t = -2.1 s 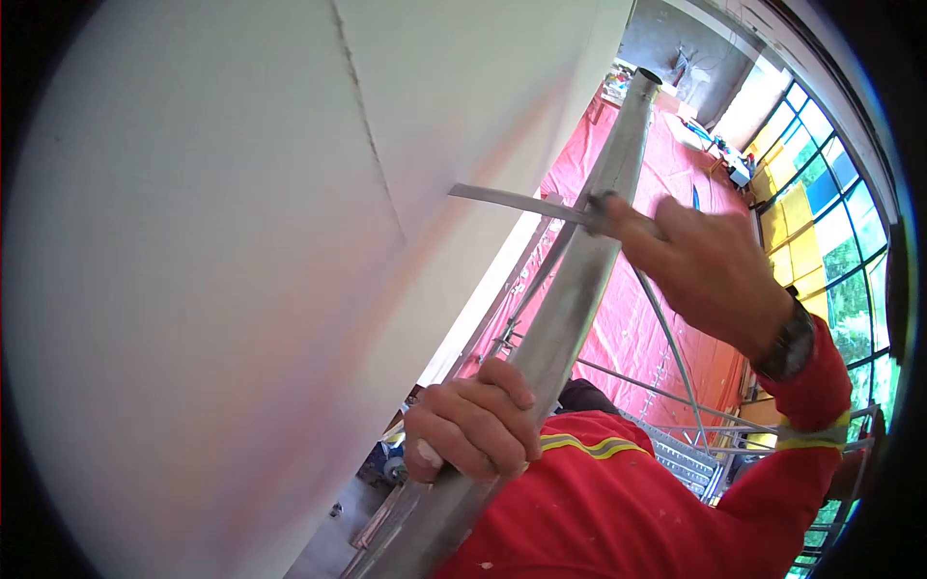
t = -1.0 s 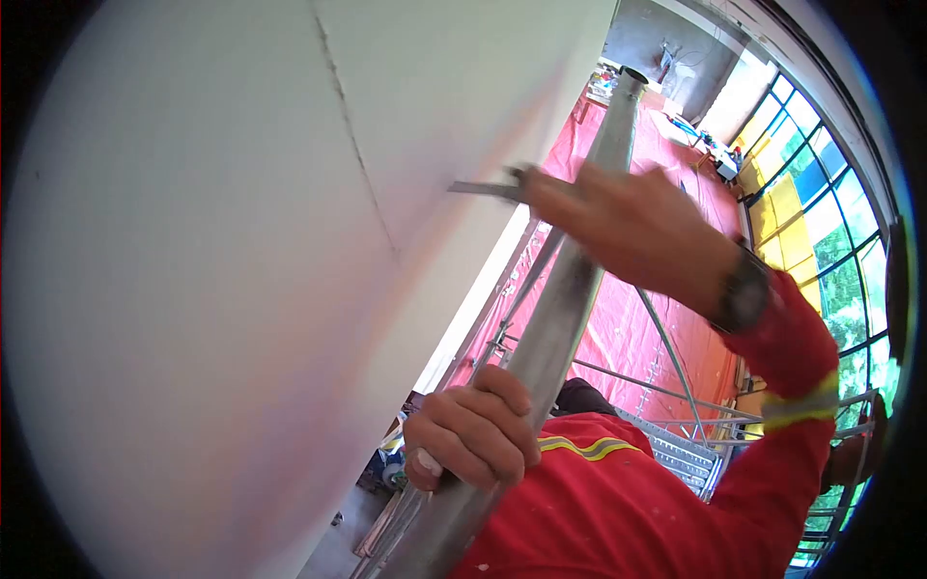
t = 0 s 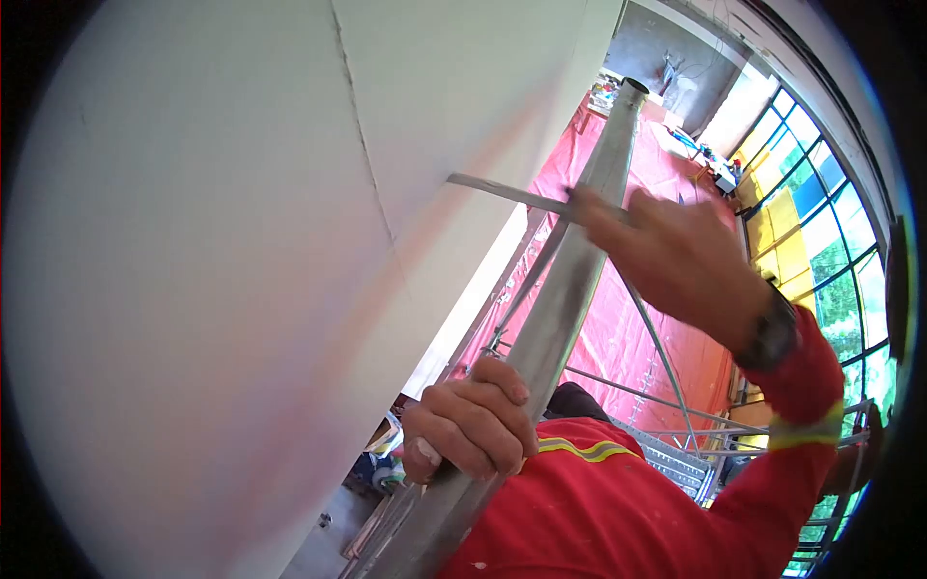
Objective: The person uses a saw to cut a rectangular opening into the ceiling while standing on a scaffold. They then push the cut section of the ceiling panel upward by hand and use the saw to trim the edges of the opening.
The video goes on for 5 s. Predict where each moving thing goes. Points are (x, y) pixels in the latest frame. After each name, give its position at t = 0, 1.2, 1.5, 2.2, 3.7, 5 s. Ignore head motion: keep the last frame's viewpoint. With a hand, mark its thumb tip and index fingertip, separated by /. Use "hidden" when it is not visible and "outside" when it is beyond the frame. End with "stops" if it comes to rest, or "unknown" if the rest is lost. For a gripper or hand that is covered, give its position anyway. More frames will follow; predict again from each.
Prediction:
narrow-bladed hand saw: (568, 210) (527, 173) (556, 171) (554, 163) (611, 195) (486, 146)
left hand: (421, 450)/(485, 478) (416, 475)/(486, 497) (435, 466)/(481, 498) (430, 464)/(497, 492) (430, 458)/(483, 476) (428, 459)/(477, 477)
right hand: (619, 243)/(598, 210) (586, 191)/(550, 162) (602, 198)/(577, 166) (604, 188)/(577, 159) (653, 204)/(637, 185) (539, 175)/(514, 153)

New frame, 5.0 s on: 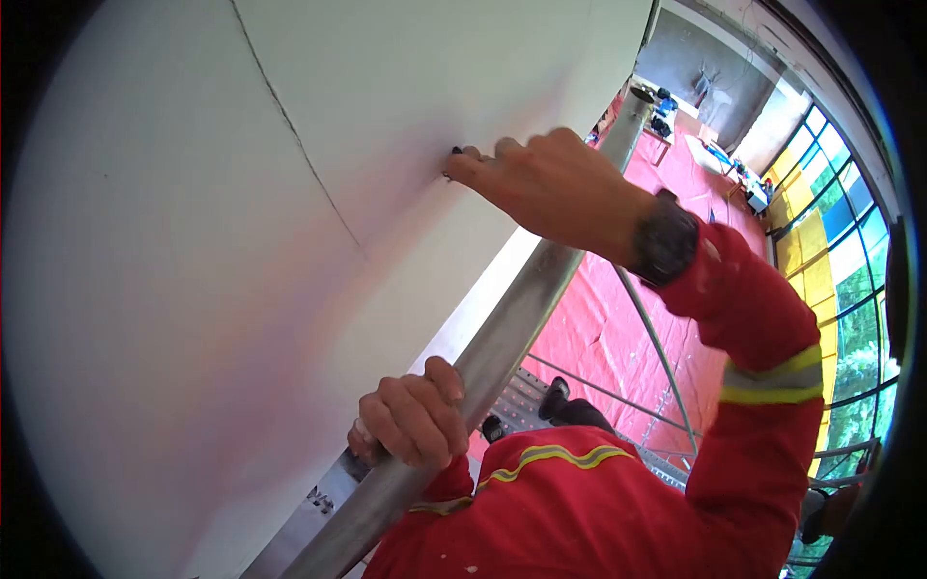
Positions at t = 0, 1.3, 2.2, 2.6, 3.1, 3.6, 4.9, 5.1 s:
narrow-bladed hand saw: (453, 156) (514, 162) (470, 145) (471, 136) (490, 134) (538, 136) (560, 113) (569, 112)
left hand: (368, 439)/(414, 464) (367, 442)/(420, 474) (366, 442)/(423, 477) (362, 425)/(421, 468) (363, 428)/(427, 470) (353, 422)/(417, 468) (350, 419)/(440, 461) (341, 418)/(432, 459)
right hand: (505, 184)/(482, 162) (567, 178)/(542, 156) (531, 165)/(507, 148) (531, 156)/(507, 136) (545, 152)/(515, 125) (589, 152)/(561, 127) (608, 128)/(582, 104) (606, 126)/(575, 101)

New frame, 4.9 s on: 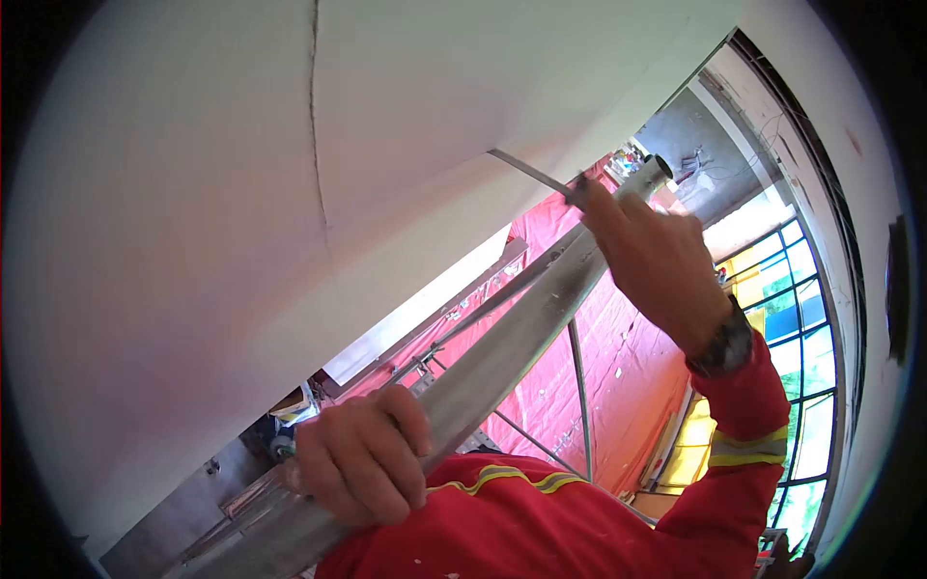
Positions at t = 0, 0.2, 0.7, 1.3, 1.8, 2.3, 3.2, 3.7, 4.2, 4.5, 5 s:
narrow-bladed hand saw: (571, 193) (580, 195) (523, 157) (552, 160) (592, 190) (608, 199) (602, 203) (614, 214) (592, 179) (607, 212) (629, 222)
left hand: (288, 473)/(364, 514) (280, 474)/(359, 514) (269, 485)/(350, 527) (250, 484)/(332, 533) (266, 483)/(342, 531) (292, 483)/(345, 514) (266, 505)/(336, 535) (297, 497)/(345, 526) (308, 502)/(340, 524) (303, 505)/(349, 533) (291, 512)/(341, 541)
right hand: (611, 225)/(597, 194) (610, 223)/(592, 187) (575, 193)/(552, 159) (588, 198)/(582, 168) (624, 223)/(608, 186) (639, 232)/(620, 194) (632, 235)/(623, 197) (637, 241)/(623, 205) (619, 213)/(606, 184) (631, 239)/(624, 210) (657, 254)/(647, 224)

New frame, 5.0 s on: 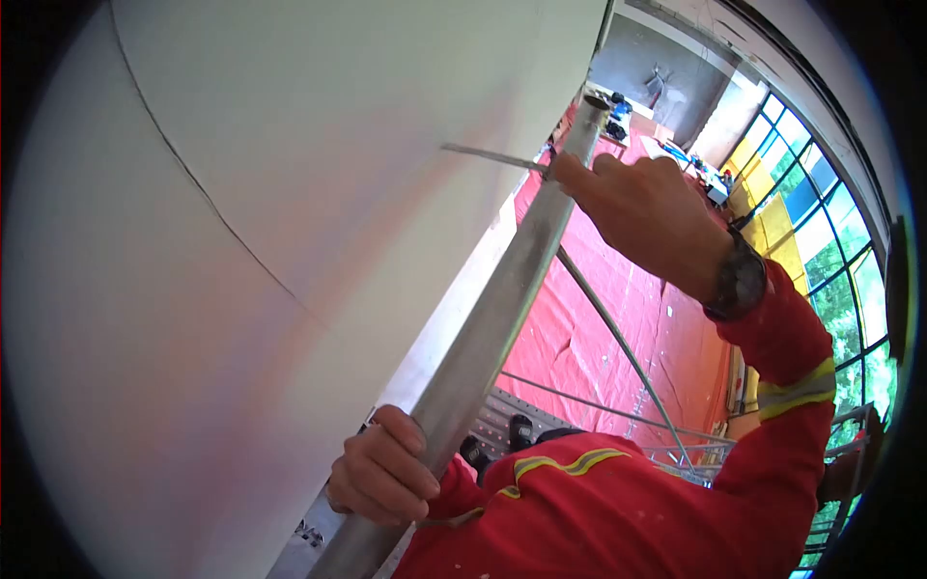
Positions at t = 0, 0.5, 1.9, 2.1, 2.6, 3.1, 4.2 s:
narrow-bladed hand saw: (545, 169) (554, 167) (544, 144) (467, 122) (529, 132) (504, 118) (543, 124)
left hand: (343, 495)/(393, 515) (356, 478)/(403, 503) (361, 478)/(401, 503) (361, 479)/(401, 505) (352, 472)/(396, 501) (337, 467)/(381, 488) (346, 462)/(397, 488)
right hand: (581, 184)/(563, 163) (580, 180)/(564, 159) (567, 152)/(550, 133) (510, 133)/(489, 118) (574, 146)/(550, 130) (546, 132)/(525, 115) (573, 133)/(555, 118)

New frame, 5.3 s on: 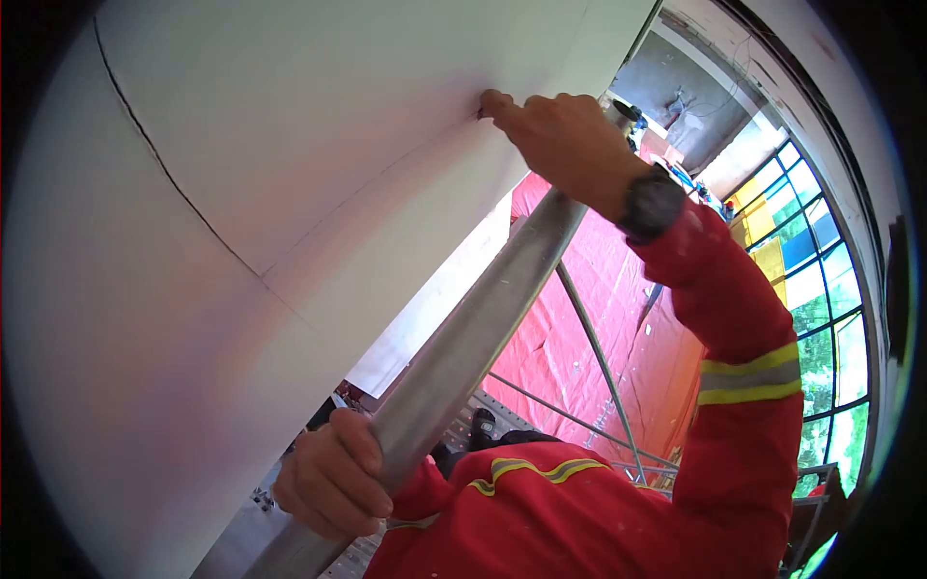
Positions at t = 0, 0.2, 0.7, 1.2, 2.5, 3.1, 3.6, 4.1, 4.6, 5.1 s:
narrow-bladed hand saw: (482, 107) (581, 147) (571, 142) (582, 153) (764, 242) (582, 229) (567, 232) (577, 237) (559, 276) (569, 278)
rectangular white ceiling panel section: (297, 84) (297, 84) (297, 84) (297, 84) (297, 84) (297, 84) (297, 84) (297, 84) (297, 84) outside
left hand: (305, 500)/(341, 524) (298, 494)/(346, 520) (298, 479)/(347, 511) (288, 445)/(326, 483) (283, 456)/(323, 482) (359, 438)/(350, 421) (462, 382)/(459, 342) (361, 274)/(239, 217) (286, 156)/(159, 154) (403, 80)/outside
right hand: (533, 126)/(512, 107) (606, 165)/(589, 144) (596, 160)/(578, 137) (616, 180)/(607, 159) (749, 266)/(750, 250) (617, 299)/(609, 295) (595, 288)/(585, 284) (593, 273)/(583, 267) (584, 286)/(564, 290) (587, 289)/(570, 292)

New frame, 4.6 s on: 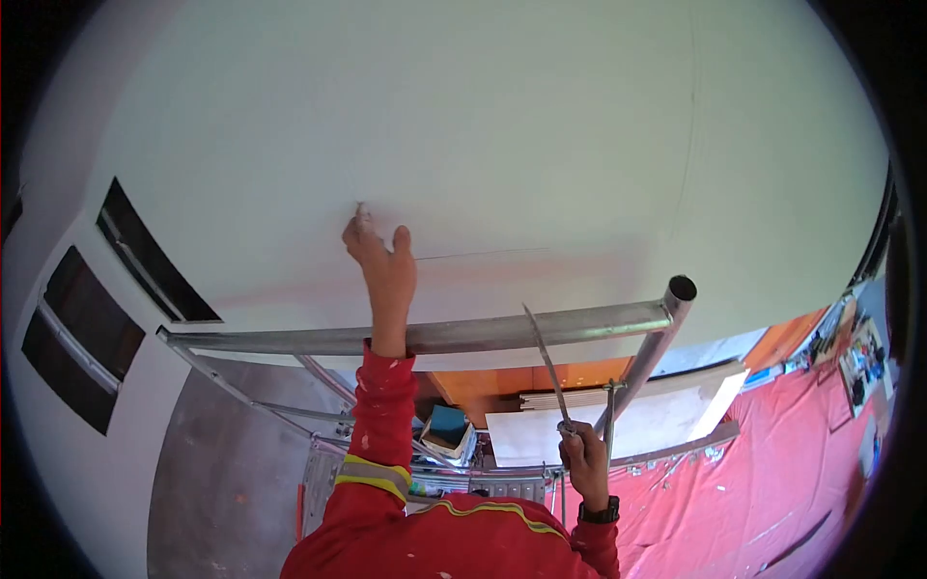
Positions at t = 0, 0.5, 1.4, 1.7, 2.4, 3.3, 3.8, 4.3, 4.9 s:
narrow-bladed hand saw: (563, 413) (570, 422) (577, 415) (570, 404) (603, 427) hidden hidden hidden (624, 457)
rectangular white ceiling panel section: (514, 101) (510, 108) (492, 90) (494, 81) (494, 84) hidden hidden hidden (496, 75)
left hand: (400, 233)/(363, 209) (429, 223)/(408, 182) (403, 114)/(360, 83) (399, 111)/(361, 82) (374, 97)/(328, 94) unknown
right hand: (571, 434)/(563, 428) (573, 439)/(566, 434) (579, 437)/(572, 431) (573, 425)/(563, 421) (603, 448)/(592, 441) unknown

